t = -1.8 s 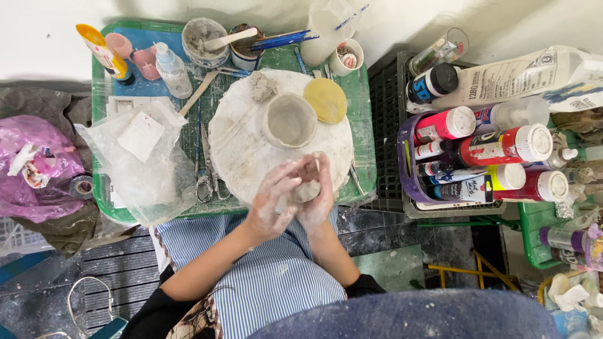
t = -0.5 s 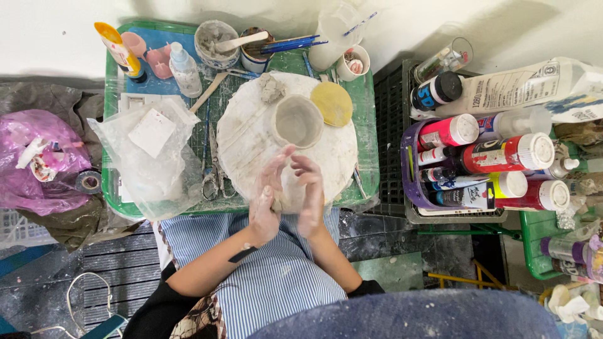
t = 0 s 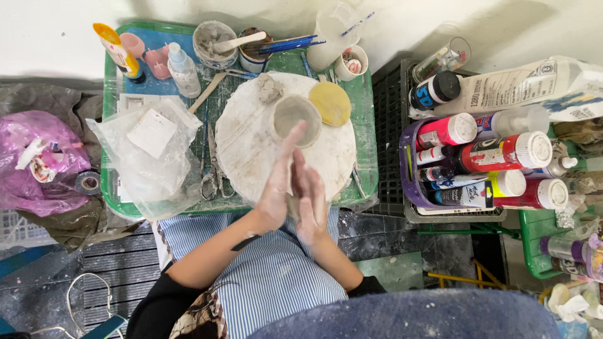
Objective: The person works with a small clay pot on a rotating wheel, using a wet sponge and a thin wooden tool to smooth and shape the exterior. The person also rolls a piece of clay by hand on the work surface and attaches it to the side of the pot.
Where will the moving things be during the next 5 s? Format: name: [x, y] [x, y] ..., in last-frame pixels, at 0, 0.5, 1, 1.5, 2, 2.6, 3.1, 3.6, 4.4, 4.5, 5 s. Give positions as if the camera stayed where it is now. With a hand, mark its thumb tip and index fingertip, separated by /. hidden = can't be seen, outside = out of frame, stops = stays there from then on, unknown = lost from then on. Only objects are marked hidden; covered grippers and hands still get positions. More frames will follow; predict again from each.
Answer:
flattened grey clay piece: [293, 205] [297, 214] [296, 211] [295, 207] [294, 203] [300, 191] [277, 171] [292, 180] stops
left hand: [298, 172]/[298, 129] [279, 189]/[295, 153] [310, 206]/[323, 152] [317, 183]/[293, 122] [281, 206]/[289, 145] [281, 191]/[296, 146] [271, 171]/[285, 142] [279, 188]/[272, 153] [281, 199]/[283, 174] [284, 194]/[284, 172] [284, 188]/[284, 169]
right hand: [311, 195]/[313, 165] [304, 201]/[312, 165] [317, 206]/[313, 175] [287, 218]/[310, 162] [299, 229]/[325, 154] [278, 235]/[304, 164] [346, 210]/[366, 158] [303, 180]/[301, 175] [292, 188]/[294, 179] [291, 193]/[293, 177] [296, 185]/[295, 166]

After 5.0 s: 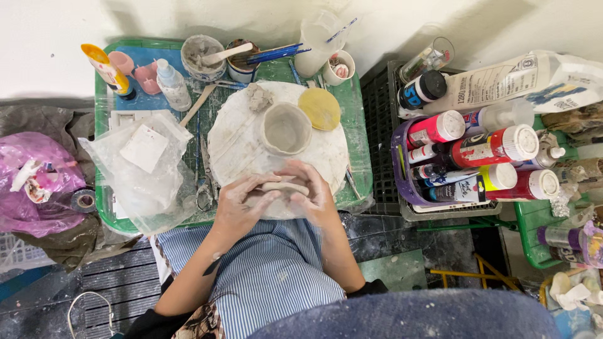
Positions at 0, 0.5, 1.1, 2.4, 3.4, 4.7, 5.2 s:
flattened grey clay piece: [285, 187] [275, 186] [275, 188] [282, 191] [278, 185] [299, 194] [300, 183]
left hand: [277, 195]/[276, 177] [272, 194]/[271, 176] [271, 194]/[271, 179] [278, 201]/[273, 182] [271, 190]/[270, 175] [286, 208]/[288, 191] [270, 207]/[285, 186]
right hand: [289, 191]/[288, 172] [285, 199]/[282, 180] [292, 191]/[285, 180] [282, 195]/[284, 186] [285, 195]/[285, 180] [311, 186]/[313, 184] [346, 167]/[335, 169]

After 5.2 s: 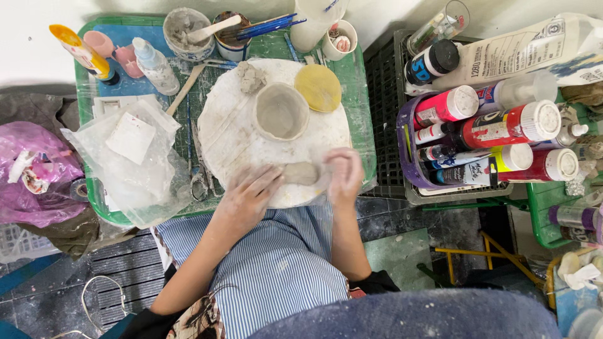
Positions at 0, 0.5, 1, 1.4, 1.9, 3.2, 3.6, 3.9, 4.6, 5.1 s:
flattened grey clay piece: [298, 173] [305, 171] [305, 171] hidden hidden [291, 177] [284, 179] [295, 175] [295, 175] hidden
left hand: [267, 199]/[281, 177] [244, 184]/[219, 171] [231, 181]/[216, 175] [225, 174]/[212, 165] [221, 171]/[212, 165] [276, 188]/[276, 182] [246, 191]/[248, 172] [236, 178]/[223, 160] [216, 172]/[211, 167] [214, 173]/[210, 165]
right hand: [347, 156]/[335, 158] [229, 183]/[208, 158] [231, 199]/[207, 159] [243, 199]/[218, 168] [264, 210]/[233, 186] [309, 185]/[306, 180] [311, 181]/[302, 172] [238, 176]/[215, 154] [212, 177]/[201, 140] [239, 209]/[212, 181]

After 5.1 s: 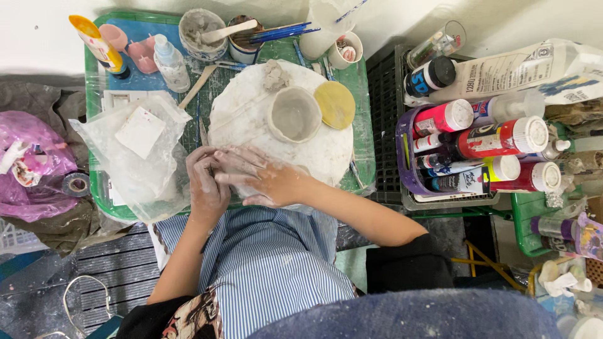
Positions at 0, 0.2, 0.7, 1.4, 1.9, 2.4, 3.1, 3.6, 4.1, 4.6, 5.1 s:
flattened grey clay piece: hidden hidden hidden [283, 179] [295, 181] [254, 163] [259, 173] stops
round yellow sponge: [334, 105] [334, 105] [334, 105] [334, 105] [336, 104] [340, 131] [314, 109] stops
small clear spray bottle with blue top: [171, 65] [171, 65] [171, 65] [171, 65] [171, 65] [171, 65] [164, 75] [269, 195] [288, 180] hidden hidden
left hand: [218, 171]/[215, 162] [217, 166]/[214, 161] [212, 160]/[215, 155] [272, 198]/[265, 175] [286, 191]/[276, 174] [245, 177]/[239, 153] [177, 73]/[151, 52] [265, 193]/[263, 158] [242, 192]/[233, 159] [238, 176]/[242, 139] [249, 179]/[257, 147]
right hand: [243, 207]/[218, 178] [245, 209]/[219, 170] [265, 213]/[237, 175] [340, 129]/[357, 105] [342, 113]/[351, 101] [345, 130]/[356, 117] [331, 156]/[344, 145] [277, 192]/[260, 157] [277, 190]/[292, 158] [287, 198]/[262, 171] [285, 193]/[262, 170]

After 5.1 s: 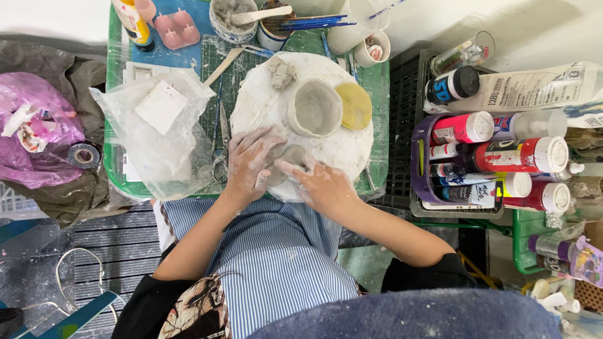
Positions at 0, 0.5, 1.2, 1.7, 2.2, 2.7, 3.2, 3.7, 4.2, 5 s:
small clear spray bottle with blue top: hidden hidden [321, 174] [192, 108] [209, 104] [211, 93] [208, 85] stops
left hand: [272, 170]/[280, 138] [273, 167]/[281, 139] [289, 209]/[286, 163] [216, 130]/[178, 108] [223, 119]/[194, 96] [221, 113]/[196, 88] [227, 115]/[190, 85] [260, 165]/[254, 140] [273, 183]/[276, 153] [305, 205]/[297, 164]
right hand: [299, 188]/[280, 162] [310, 178]/[295, 153] [311, 187]/[330, 148] [267, 208]/[273, 168] [271, 196]/[287, 162] [295, 202]/[300, 174] [300, 211]/[302, 186] [306, 184]/[314, 159] [301, 191]/[305, 169] [317, 193]/[319, 174]

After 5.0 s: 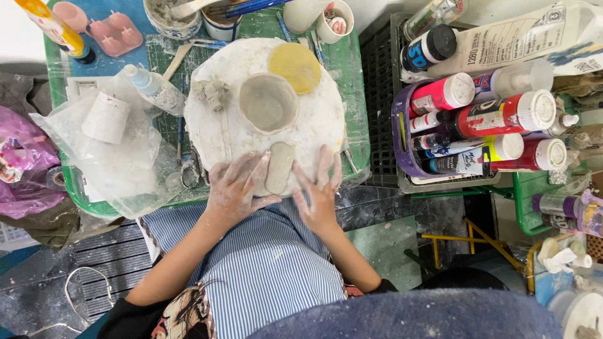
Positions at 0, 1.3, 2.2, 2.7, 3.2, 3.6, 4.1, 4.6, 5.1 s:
flattened grey clay piece: [279, 168] [279, 168] [275, 173] [315, 143] [311, 150] [307, 155] stops
round yellow sponge: [295, 67] [295, 67] [295, 67] [295, 67] [295, 67] [295, 67] [295, 67] [295, 67] [304, 75]
left hand: [281, 202]/[266, 161] [278, 202]/[254, 156] [276, 202]/[254, 152] [275, 205]/[256, 152] [276, 203]/[257, 151] [279, 202]/[257, 151] [278, 200]/[257, 151] [269, 207]/[251, 153] [268, 191]/[266, 176]
right hand: [294, 187]/[293, 167] [285, 183]/[293, 152] [278, 173]/[293, 151] [311, 168]/[319, 152] [292, 189]/[299, 151] [328, 138]/[354, 111] [307, 124]/[325, 93] [303, 102]/[332, 76] [299, 93]/[320, 57]

